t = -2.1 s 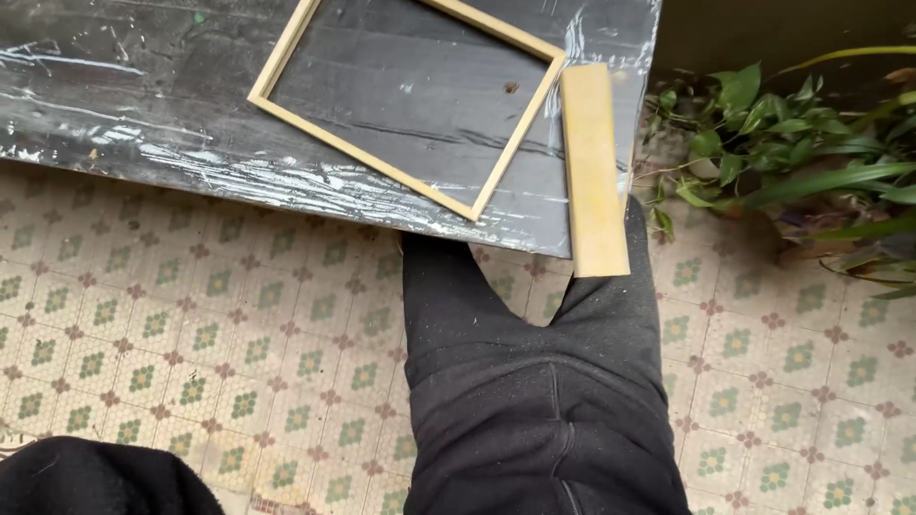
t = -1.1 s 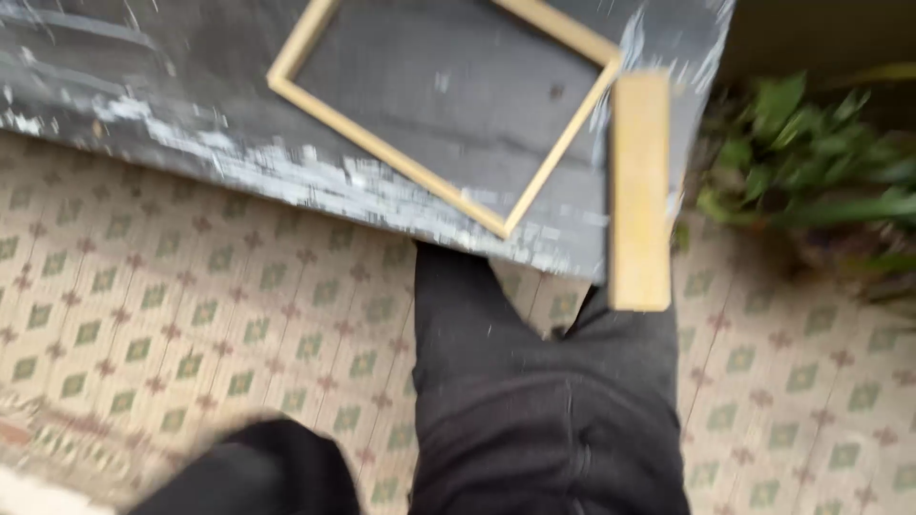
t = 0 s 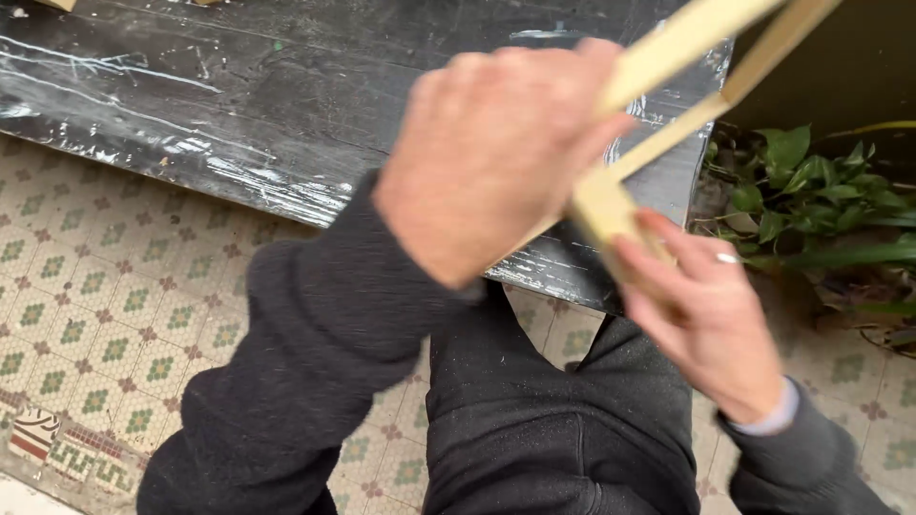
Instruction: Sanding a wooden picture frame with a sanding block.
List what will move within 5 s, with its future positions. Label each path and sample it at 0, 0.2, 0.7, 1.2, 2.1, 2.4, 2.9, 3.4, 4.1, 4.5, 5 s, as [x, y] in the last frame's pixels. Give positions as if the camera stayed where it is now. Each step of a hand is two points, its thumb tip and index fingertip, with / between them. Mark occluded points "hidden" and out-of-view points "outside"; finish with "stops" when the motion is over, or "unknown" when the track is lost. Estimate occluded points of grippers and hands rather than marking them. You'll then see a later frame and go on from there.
wooden picture frame: [658, 93] [685, 106] [595, 154] [574, 173] [586, 169] [586, 171] [591, 166] [595, 156] [596, 158] [596, 174] [579, 188]
wooden sanding block: [630, 250] [574, 261] [535, 227] [537, 237] [511, 250] [515, 256] [570, 234] [511, 257] [559, 237] [625, 232] [665, 165]
left hand: [626, 115]/[596, 76] [624, 142]/[596, 92] [460, 260]/[445, 226] [454, 256]/[445, 216] [452, 260]/[445, 221] [452, 261]/[445, 223] [452, 261]/[446, 220] [445, 265]/[437, 231] [435, 269]/[432, 244] [430, 277]/[423, 247] [422, 289]/[420, 261]
right hand: [632, 295]/[628, 236] [561, 282]/[545, 238] [547, 285]/[523, 232] [541, 286]/[521, 242] [523, 297]/[504, 253] [525, 299]/[508, 256] [561, 305]/[528, 247] [543, 307]/[512, 251] [582, 283]/[553, 229] [598, 284]/[581, 222] [658, 232]/[629, 167]

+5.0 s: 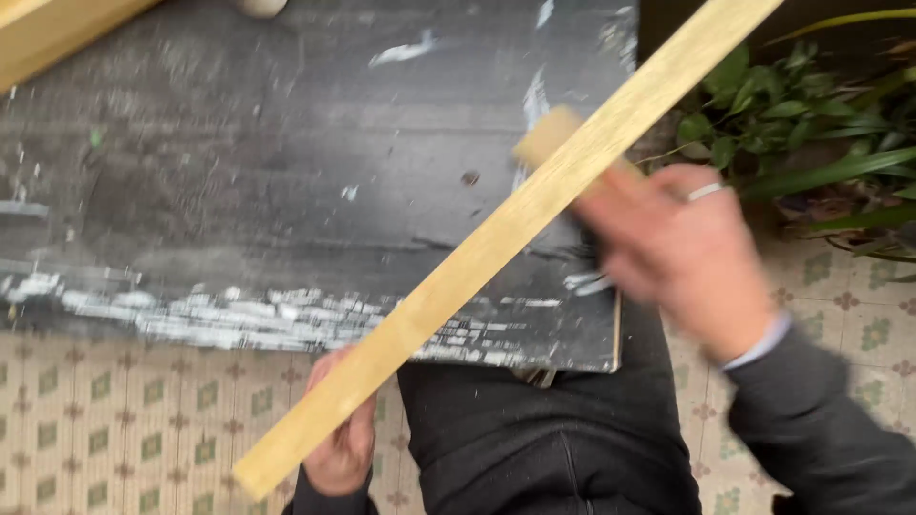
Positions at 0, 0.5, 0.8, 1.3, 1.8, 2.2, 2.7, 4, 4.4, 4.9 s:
wooden picture frame: [515, 229] [509, 226] [511, 219] [447, 197] [405, 176] [403, 167] [406, 150] [403, 177] [400, 195] [395, 202]
wooden sanding block: [608, 186] [625, 191] [639, 193] [620, 239] [592, 235] [634, 191] [600, 245] [533, 313] [519, 275] [454, 355]
left hand: [371, 383]/[357, 358] [367, 380]/[355, 359] [368, 378]/[352, 358] [352, 359]/[333, 334] [328, 348]/[317, 314] [329, 348]/[316, 318] [333, 340]/[323, 311] [341, 316]/[326, 283] [347, 316]/[330, 283] [351, 318]/[329, 290]
right hand: [616, 263]/[567, 204] [611, 261]/[575, 214] [631, 264]/[582, 204] [612, 301]/[584, 244] [607, 284]/[579, 229] [638, 255]/[605, 209] [607, 294]/[572, 244] [533, 367]/[486, 324] [528, 320]/[499, 287] [462, 394]/[429, 361]

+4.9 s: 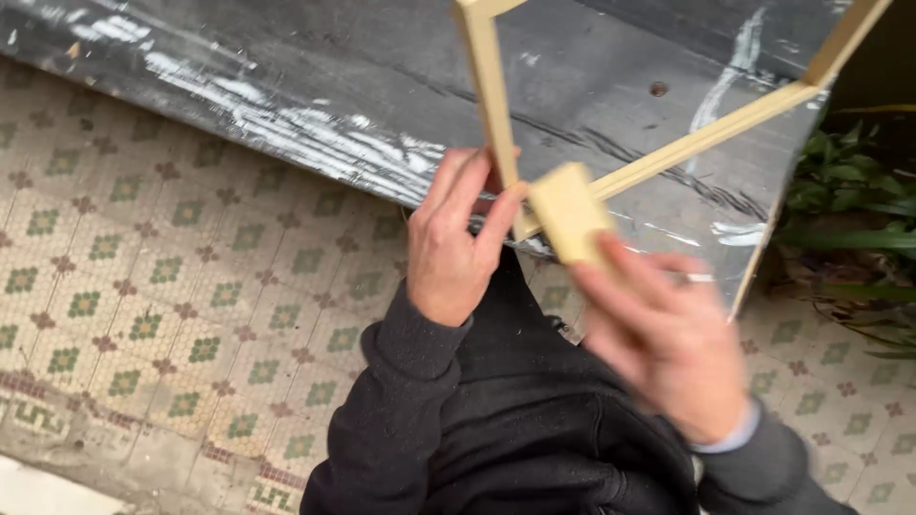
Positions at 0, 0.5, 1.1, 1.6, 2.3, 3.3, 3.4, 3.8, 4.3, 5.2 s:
wooden picture frame: [658, 64] [658, 77] [650, 75] [644, 54] [638, 58] [653, 60] [643, 62] [649, 72] [638, 105] [701, 132]
wooden sanding block: [601, 265] [592, 261] [572, 268] [679, 269] [578, 290] [692, 273] [783, 243] [835, 332] [779, 338] [712, 314]
left hand: [518, 189]/[509, 149] [523, 188]/[506, 148] [515, 185]/[499, 139] [510, 178]/[503, 136] [513, 187]/[504, 144] [519, 190]/[514, 150] [520, 191]/[513, 150] [515, 222]/[507, 186] [568, 296]/[556, 312] [673, 321]/[687, 306]
right hand: [585, 310]/[578, 262] [590, 292]/[586, 237] [570, 301]/[570, 244] [655, 306]/[668, 255] [558, 330]/[555, 283] [664, 323]/[657, 264] [743, 291]/[747, 236] [828, 356]/[875, 299] [824, 362]/[801, 301] [731, 307]/[737, 252]

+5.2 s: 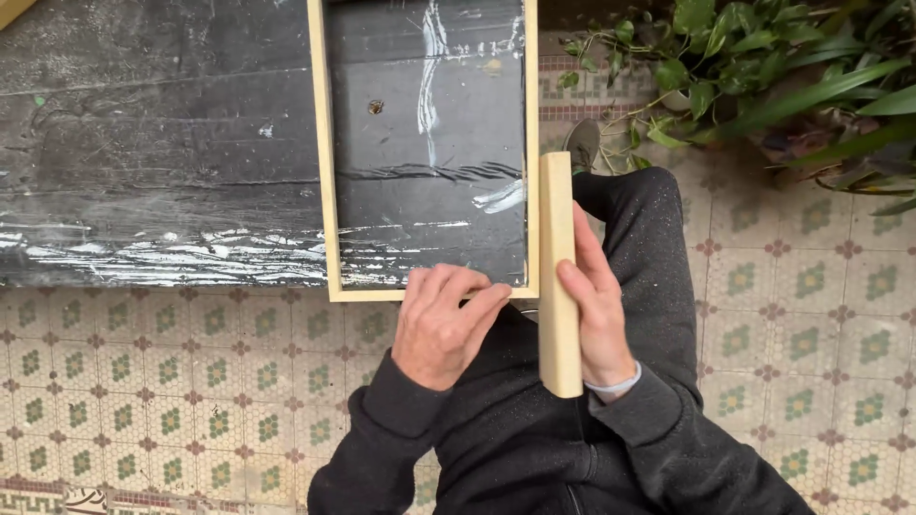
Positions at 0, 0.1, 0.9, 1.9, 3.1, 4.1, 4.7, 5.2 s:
wooden picture frame: [428, 136] [422, 135] [413, 148] [429, 137] [423, 157] [431, 155] [440, 171] [429, 195]
wooden sanding block: [560, 275] [549, 264] [538, 303] [547, 272] [538, 304] [547, 37] [561, 160] [553, 224]
left hand: [501, 299]/[501, 283] [499, 302]/[500, 285] [499, 305]/[519, 236] [505, 301]/[520, 226] [515, 302]/[515, 223] [512, 327]/[518, 236] [517, 327]/[530, 242] [514, 336]/[520, 258]
right hand: [562, 264]/[570, 205] [550, 256]/[560, 197] [540, 302]/[560, 240] [539, 267]/[562, 199] [535, 304]/[557, 230] [551, 32]/outside [562, 166]/[578, 112] [567, 218]/[566, 159]

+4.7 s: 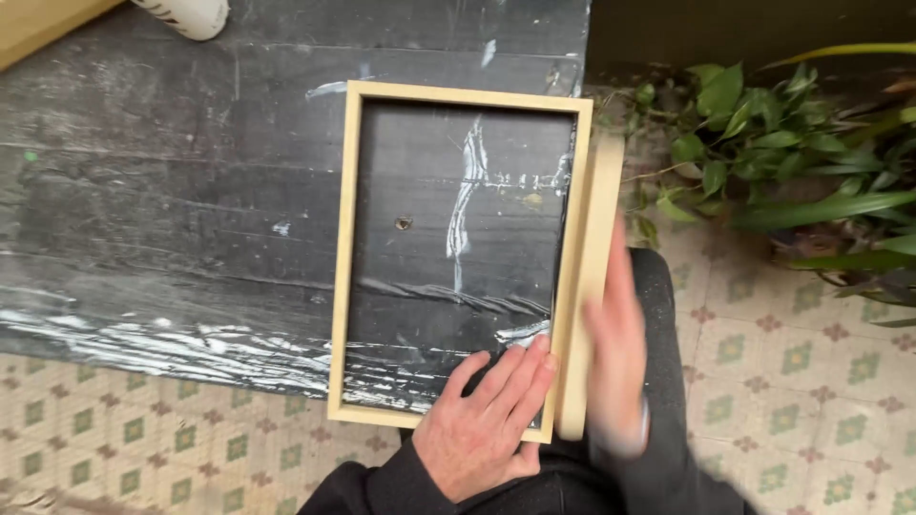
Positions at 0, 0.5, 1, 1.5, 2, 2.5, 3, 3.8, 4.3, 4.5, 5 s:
wooden picture frame: [458, 260] [445, 285] [444, 280] [450, 269] [450, 260] [442, 250] [440, 243] [442, 244] [432, 242] stops
wooden sanding block: [590, 286] [576, 366] [577, 256] [587, 126] [579, 245] [574, 370] [570, 323] [594, 332] [575, 335] [585, 88] [586, 99]
left hand: [528, 436]/[548, 358] [523, 445]/[536, 372] [519, 451]/[534, 366] [524, 442]/[539, 358] [523, 435]/[537, 352] [543, 435]/[540, 353] [543, 447]/[524, 364] [541, 449]/[521, 363] [541, 453]/[513, 364] [538, 452]/[510, 367] [528, 438]/[508, 363]
right hand: [591, 302]/[613, 227] [592, 370]/[595, 283] [609, 241]/[598, 174] [641, 132]/[603, 72] [621, 262]/[599, 176] [570, 378]/[595, 299] [569, 357]/[591, 286] [594, 365]/[610, 286] [574, 379]/[600, 305] [574, 100]/[612, 38] [595, 363]/[596, 277]

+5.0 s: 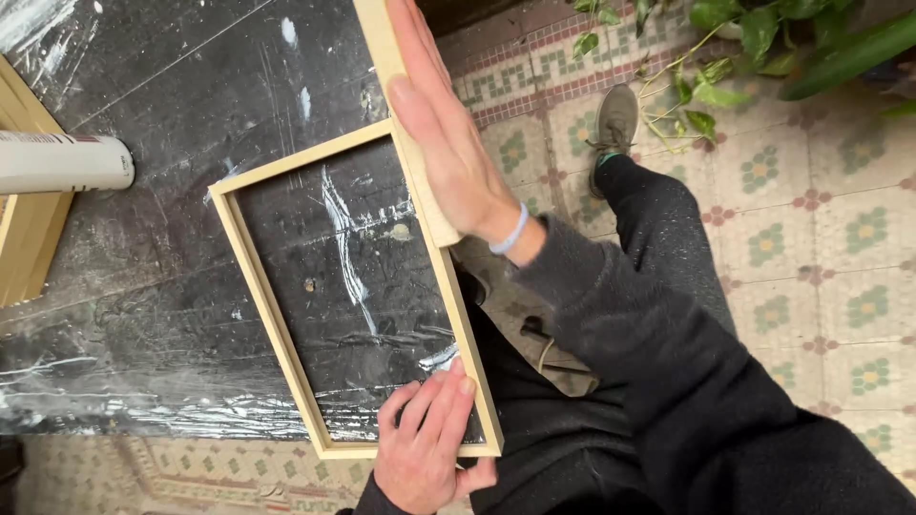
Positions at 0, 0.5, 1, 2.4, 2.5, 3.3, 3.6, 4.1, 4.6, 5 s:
wooden picture frame: [358, 293] [370, 303] [379, 291] [350, 273] [347, 270] [369, 285] [363, 283] [372, 279] [370, 285] [366, 290]
wooden sanding block: [408, 112] [435, 147] [500, 222] [465, 257] [444, 158] [483, 298] [495, 433] [450, 384] [470, 265] [449, 303]
left hand: [497, 449]/[463, 380] [480, 464]/[460, 351] [481, 476]/[451, 357] [478, 437]/[452, 315] [476, 437]/[454, 313] [496, 438]/[459, 327] [503, 453]/[453, 339] [493, 446]/[452, 335] [493, 453]/[453, 345] [505, 462]/[457, 346]
right hand: [500, 394]/[494, 293] [414, 155]/[435, 53] [521, 237]/[507, 156] [462, 256]/[461, 178] [439, 139]/[436, 135] [474, 318]/[494, 225] [485, 426]/[506, 345] [456, 407]/[447, 344] [452, 293]/[483, 186] [443, 321]/[444, 238]

